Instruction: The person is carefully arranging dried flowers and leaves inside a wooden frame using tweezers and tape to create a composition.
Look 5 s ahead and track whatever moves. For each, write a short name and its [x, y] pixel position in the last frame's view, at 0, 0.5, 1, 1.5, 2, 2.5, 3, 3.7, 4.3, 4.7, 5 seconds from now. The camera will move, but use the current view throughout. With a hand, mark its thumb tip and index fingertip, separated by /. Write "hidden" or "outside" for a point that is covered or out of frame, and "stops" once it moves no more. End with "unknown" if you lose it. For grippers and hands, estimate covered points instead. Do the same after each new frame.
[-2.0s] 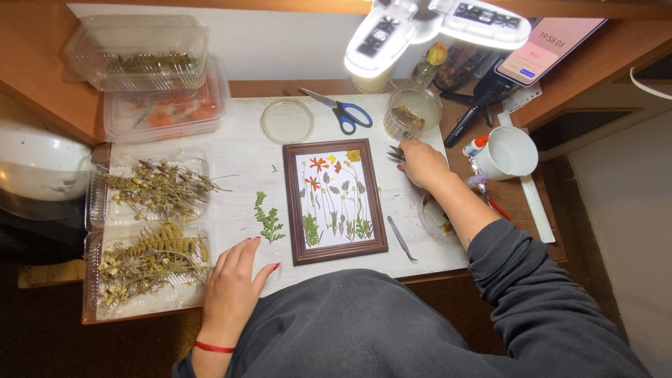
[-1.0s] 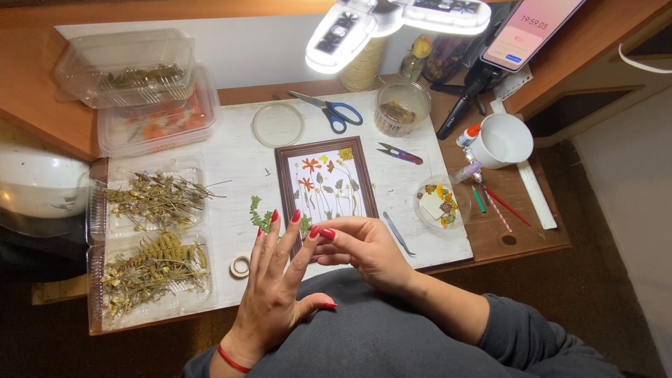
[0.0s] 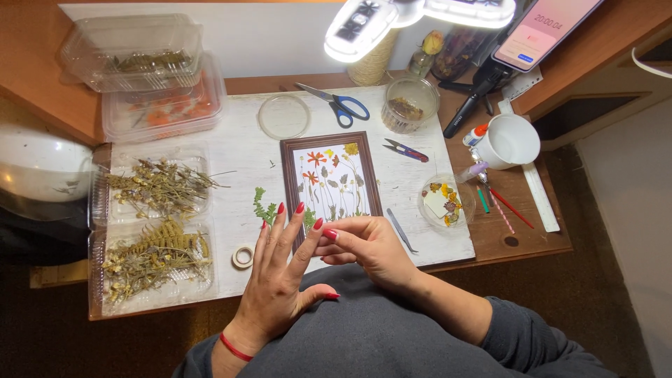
left hand: [337, 299]/[321, 228] [337, 299]/[319, 226] [338, 300]/[320, 228] [337, 299]/[320, 227] [334, 299]/[321, 227] [326, 295]/[317, 226] [327, 297]/[318, 229] [327, 296]/[319, 229] [316, 293]/[318, 227] [279, 272]/[314, 224] [247, 254]/[316, 230]
right hand: [336, 231]/[319, 229] [336, 231]/[320, 230] [337, 232]/[321, 231] [337, 233]/[321, 229] [337, 234]/[321, 231] [336, 235]/[318, 231] [333, 235]/[319, 233] [333, 235]/[319, 233] [335, 234]/[321, 232] [331, 242]/[323, 230] [328, 242]/[335, 220]

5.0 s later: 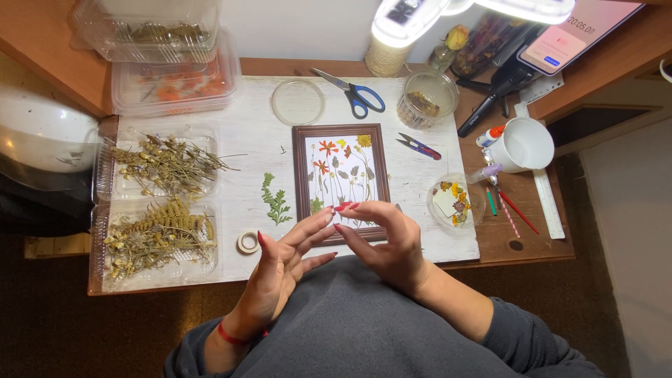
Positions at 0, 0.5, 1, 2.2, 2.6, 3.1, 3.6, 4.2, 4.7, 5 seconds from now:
metal tweezers: [399, 208] [399, 208] [399, 208] [399, 208] [399, 208] [399, 208] [399, 208] [403, 221] [391, 212] [356, 220]
left hand: [262, 234]/[329, 216] [275, 235]/[331, 244] [283, 240]/[334, 251] [288, 242]/[332, 252] [277, 232]/[333, 243] [278, 227]/[328, 236] [275, 229]/[323, 233] [284, 232]/[328, 235] [304, 239]/[317, 217] [331, 249]/[322, 206]
right hand: [341, 229]/[351, 207] [344, 250]/[331, 235] [339, 255]/[325, 228] [345, 254]/[326, 223] [346, 243]/[342, 211] [402, 192]/[407, 187] [408, 193]/[413, 184] [406, 230]/[414, 231] [399, 219]/[394, 217] [362, 228]/[356, 224]

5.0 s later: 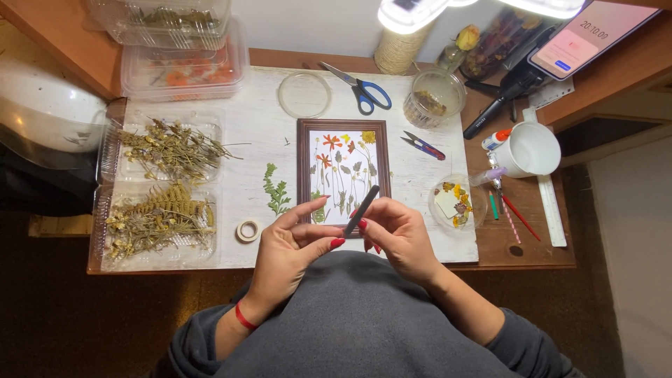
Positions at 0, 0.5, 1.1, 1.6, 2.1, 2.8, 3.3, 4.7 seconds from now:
metal tweezers: [361, 211] [356, 213] [337, 209] [332, 200] [331, 160] [332, 172] [328, 174] [273, 162]
left hand: [332, 241]/[326, 198] [331, 243]/[326, 203] [338, 253]/[324, 195] [333, 246]/[312, 188] [329, 254]/[320, 195] [338, 264]/[336, 209] [338, 263]/[336, 209] [336, 258]/[332, 206]
right hand: [365, 222]/[359, 219] [364, 225]/[352, 211] [360, 227]/[349, 205] [348, 218]/[339, 215] [380, 184]/[374, 176] [369, 188]/[363, 177] [364, 190]/[359, 185] [372, 180]/[366, 179]

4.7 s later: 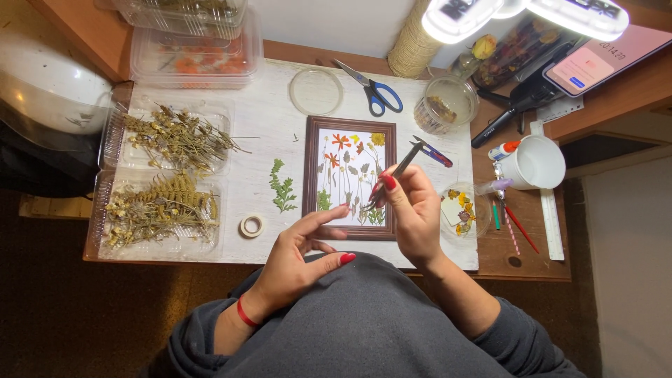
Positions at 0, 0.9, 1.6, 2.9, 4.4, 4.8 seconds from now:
metal tweezers: [397, 173] [397, 185] [392, 189] [372, 137] [341, 132] [340, 131]
left hand: [348, 259]/[346, 206] [315, 246]/[343, 209] [314, 244]/[346, 214] [296, 229]/[310, 191] [283, 218]/[296, 186] [281, 217]/[295, 185]
right hand: [389, 183]/[383, 181] [380, 198]/[380, 185] [374, 204]/[375, 192] [364, 145]/[368, 141] [338, 145]/[348, 140] [337, 144]/[346, 140]

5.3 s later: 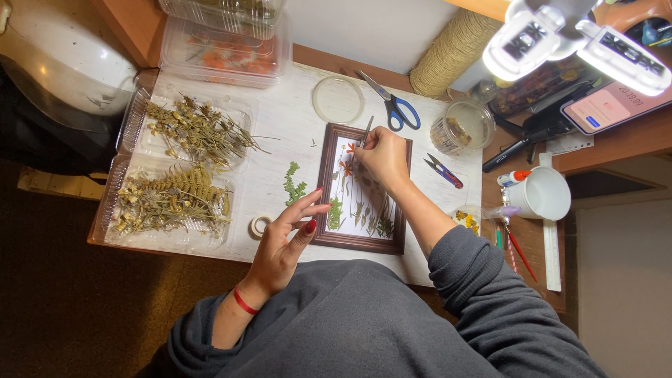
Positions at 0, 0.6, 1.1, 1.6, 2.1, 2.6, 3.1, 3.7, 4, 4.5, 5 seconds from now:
metal tweezers: [363, 140] [363, 138] [365, 138] [373, 137] [431, 166] [432, 176] [451, 172] [423, 212] [419, 214] [417, 218] [417, 212]
pressed orange flower with stem: [352, 149] [352, 149] [354, 150] [359, 150] [417, 174] [421, 183] [431, 189] stops
left hand: [311, 226]/[319, 191] [309, 224]/[318, 190] [307, 223]/[317, 190] [309, 222]/[318, 190] [309, 221]/[324, 196] [310, 221]/[329, 199] [297, 214]/[341, 210] [329, 238]/[371, 235] [328, 239]/[370, 238] [324, 234]/[368, 235] [317, 231]/[366, 234]
right hand: [357, 153]/[368, 148] [358, 150]/[367, 147] [358, 151]/[367, 148] [367, 151]/[375, 147] [421, 177]/[431, 176] [424, 189]/[432, 185] [442, 181]/[445, 177] [408, 226]/[405, 214] [402, 228]/[398, 220] [399, 228]/[398, 224] [397, 226]/[396, 217]

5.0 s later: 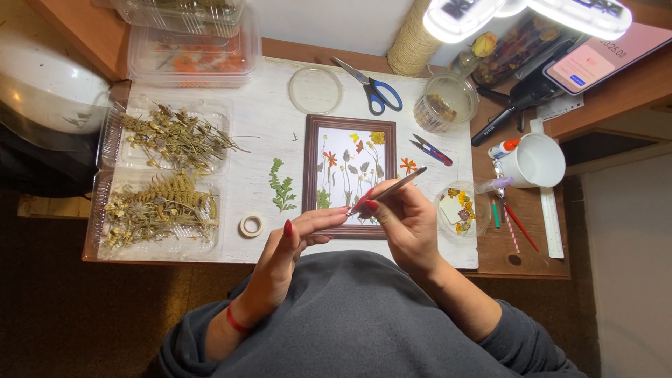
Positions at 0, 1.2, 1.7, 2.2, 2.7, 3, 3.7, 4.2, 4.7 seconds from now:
left hand: [284, 219]/[343, 218] [288, 219]/[344, 219] [286, 220]/[343, 222] [286, 220]/[344, 221] [286, 220]/[343, 222] [288, 219]/[341, 215] [286, 215]/[341, 217] [286, 215]/[341, 215] [288, 211]/[332, 197]
right hand: [373, 206]/[370, 197] [376, 206]/[374, 197] [371, 207]/[369, 198] [372, 207]/[371, 203] [369, 211]/[368, 207] [372, 204]/[370, 200] [367, 205]/[364, 197] [363, 203]/[364, 200] [366, 193]/[366, 193]

